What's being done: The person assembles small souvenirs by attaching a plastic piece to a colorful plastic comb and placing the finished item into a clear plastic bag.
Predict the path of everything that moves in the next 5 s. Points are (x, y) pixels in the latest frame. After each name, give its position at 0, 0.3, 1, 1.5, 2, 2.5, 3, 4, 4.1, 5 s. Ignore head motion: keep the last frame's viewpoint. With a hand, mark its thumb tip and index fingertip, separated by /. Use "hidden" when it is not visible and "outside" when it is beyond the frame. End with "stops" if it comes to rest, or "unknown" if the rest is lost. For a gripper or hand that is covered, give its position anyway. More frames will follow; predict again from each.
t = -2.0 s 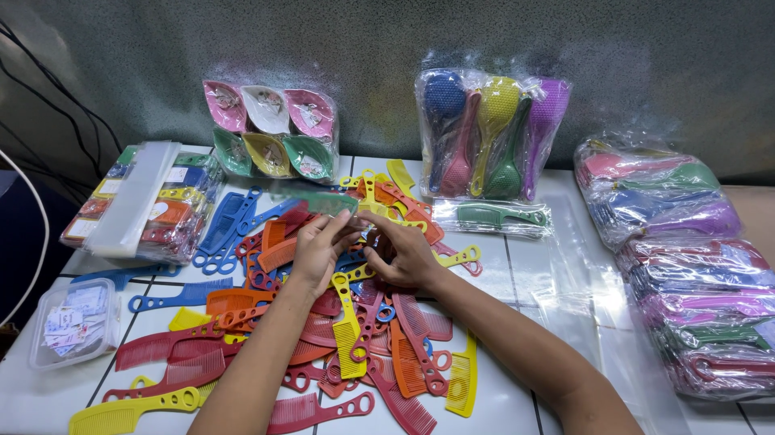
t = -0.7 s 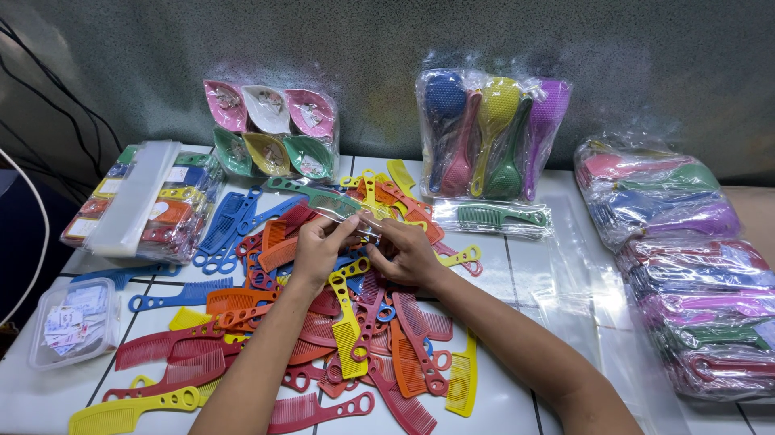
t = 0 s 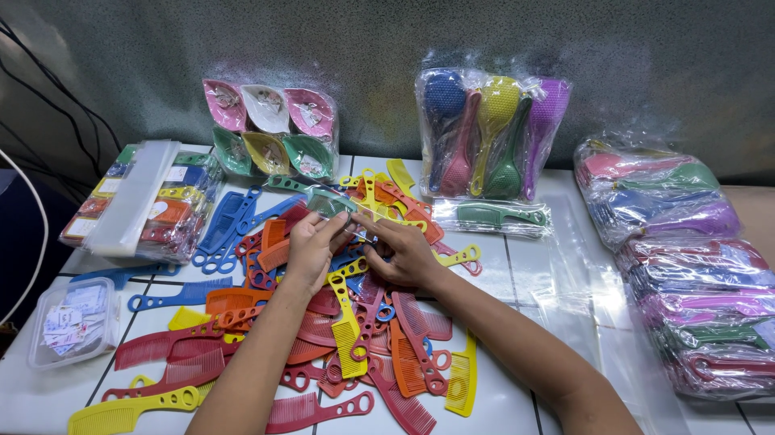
green plastic comb: (315, 196) (315, 196) (315, 203) (330, 203) (341, 196) (351, 193) (348, 195) (344, 200) (344, 199) (351, 197)
clear plastic comb sleeve: (351, 215) (349, 213) (340, 212) (335, 205) (344, 199) (353, 197) stops
left hand: (348, 213)/(346, 210) (347, 213)/(347, 212) (287, 195)/(297, 199) (282, 192)/(289, 199) (289, 196)/(288, 195) (302, 197)/(302, 196) (297, 197)/(297, 197) (292, 197)/(294, 199) (293, 197)/(291, 197) (296, 201)/(301, 194)
right hand: (368, 245)/(354, 213) (370, 242)/(353, 214) (373, 235)/(360, 220) (395, 209)/(380, 207) (401, 203)/(397, 205) (405, 193)/(417, 199) (400, 195)/(422, 182) (391, 202)/(400, 196) (391, 203)/(400, 197) (399, 200)/(405, 194)

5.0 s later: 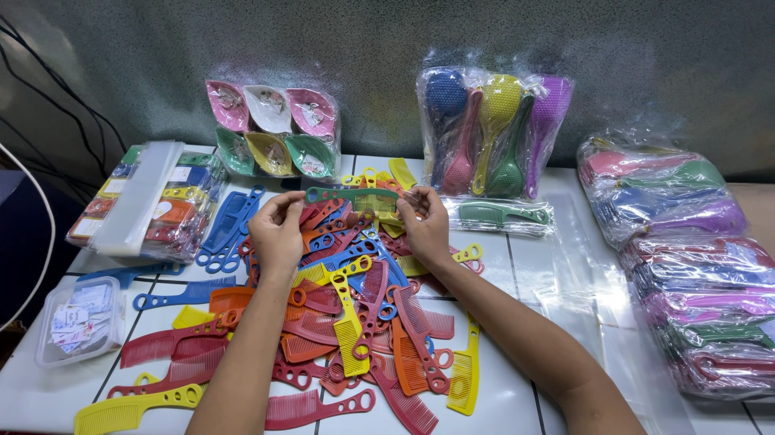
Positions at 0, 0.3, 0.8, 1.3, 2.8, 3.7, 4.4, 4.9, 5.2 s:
green plastic comb: (352, 197) (352, 198) (350, 197) (350, 193) (380, 194) (539, 196) (549, 224) (548, 226) (523, 235)
clear plastic comb sleeve: (352, 199) (352, 200) (350, 197) (350, 194) (383, 191) (539, 196) (551, 224) (550, 226) (523, 235)
left hand: (298, 201)/(303, 194) (300, 205)/(307, 193) (296, 205)/(301, 186) (306, 205)/(298, 185) (351, 212)/(360, 205) (461, 201)/(461, 194) (488, 239)/(478, 216) (497, 243)/(495, 211) (544, 330)/(550, 302)
right hand: (401, 199)/(407, 194) (402, 199)/(407, 194) (399, 200)/(403, 194) (400, 202)/(402, 195) (376, 234)/(370, 227) (372, 242)/(369, 232) (371, 243)/(366, 235) stops

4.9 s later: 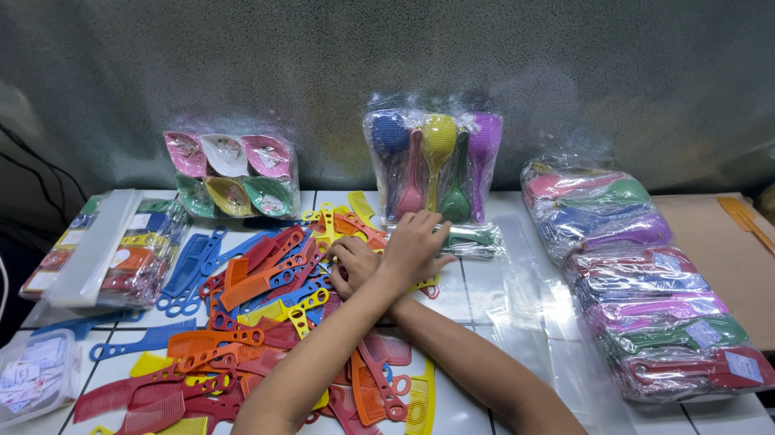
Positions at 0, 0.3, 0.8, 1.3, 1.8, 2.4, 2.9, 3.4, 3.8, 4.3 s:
green plastic comb: (460, 237) (434, 249) stops
clear plastic comb sleeve: (463, 237) (435, 248) stops
blue plastic comb: hidden hidden hidden hidden (309, 275) (317, 271) (323, 263) (334, 263) stops
pile of colorful combs: (291, 321) (291, 321) (291, 321) (291, 321) (291, 321) (291, 338) (291, 330) stops
stack of bagged green combs: (466, 245) (466, 245) (466, 245) (466, 245) (466, 245) (466, 245) (466, 245) (460, 259) (466, 256) (459, 257)
left hand: (453, 257)/(448, 227) (499, 337)/(504, 310) (503, 338)/(506, 313) (495, 311)/(501, 302) (489, 303)/(494, 296) outside/(412, 372) (415, 383)/(413, 337) (423, 370)/(411, 327) stops
right hand: (333, 265)/(330, 260) (332, 265)/(329, 261) (332, 266)/(328, 263) (318, 267)/(320, 258) (334, 258)/(319, 253) (358, 242)/(352, 237) (366, 224)/(360, 223) (407, 280)/(410, 257) (417, 287)/(418, 262) (447, 239)/(432, 244)

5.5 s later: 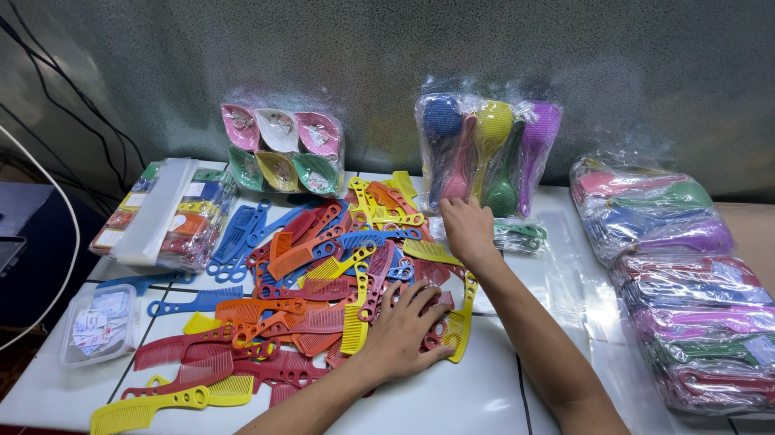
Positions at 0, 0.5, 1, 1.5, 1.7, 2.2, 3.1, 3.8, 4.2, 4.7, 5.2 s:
blue plastic comb: (378, 237) (378, 237) (378, 237) (388, 252) (395, 268) hidden hidden hidden hidden hidden hidden
left hand: (454, 349)/(447, 307) (451, 342)/(447, 306) (392, 270)/(379, 245) (367, 278)/(353, 244) (378, 277)/(374, 251) (375, 261)/(369, 245) (330, 236)/(328, 219) (333, 229)/(334, 220) (325, 222)/(324, 214) (321, 221)/(320, 215) (335, 243)/(347, 230)
right hand: (458, 225)/(448, 219) (462, 230)/(448, 214) (456, 234)/(450, 216) (425, 234)/(420, 217) (402, 243)/(376, 223) (388, 246)/(387, 241) (405, 234)/(387, 215) (401, 233)/(391, 212) (386, 249)/(382, 229) (376, 249)/(378, 236) (374, 243)/(370, 231)

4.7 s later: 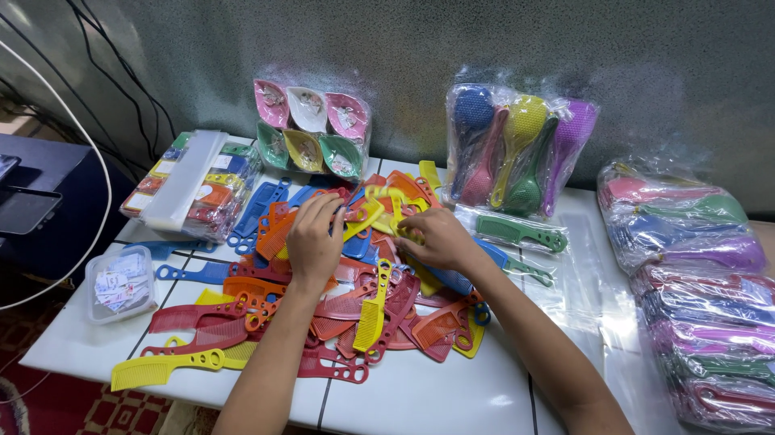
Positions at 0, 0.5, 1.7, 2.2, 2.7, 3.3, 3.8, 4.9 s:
clear plastic comb sleeve: hidden hidden hidden hidden hidden (567, 241) (580, 229) (423, 250)
left hand: (343, 209)/(343, 203) (354, 232)/(367, 220) (391, 248)/(384, 241) (388, 248)/(387, 239) (389, 246)/(386, 242) (391, 245)/(391, 243) (392, 245)/(391, 246) (412, 247)/(410, 234)
right hand: (395, 241)/(398, 229) (394, 236)/(390, 223) (410, 216)/(407, 195) (419, 224)/(418, 207) (555, 196)/(557, 197) (576, 224)/(580, 208) (591, 200)/(584, 203) (424, 244)/(408, 237)

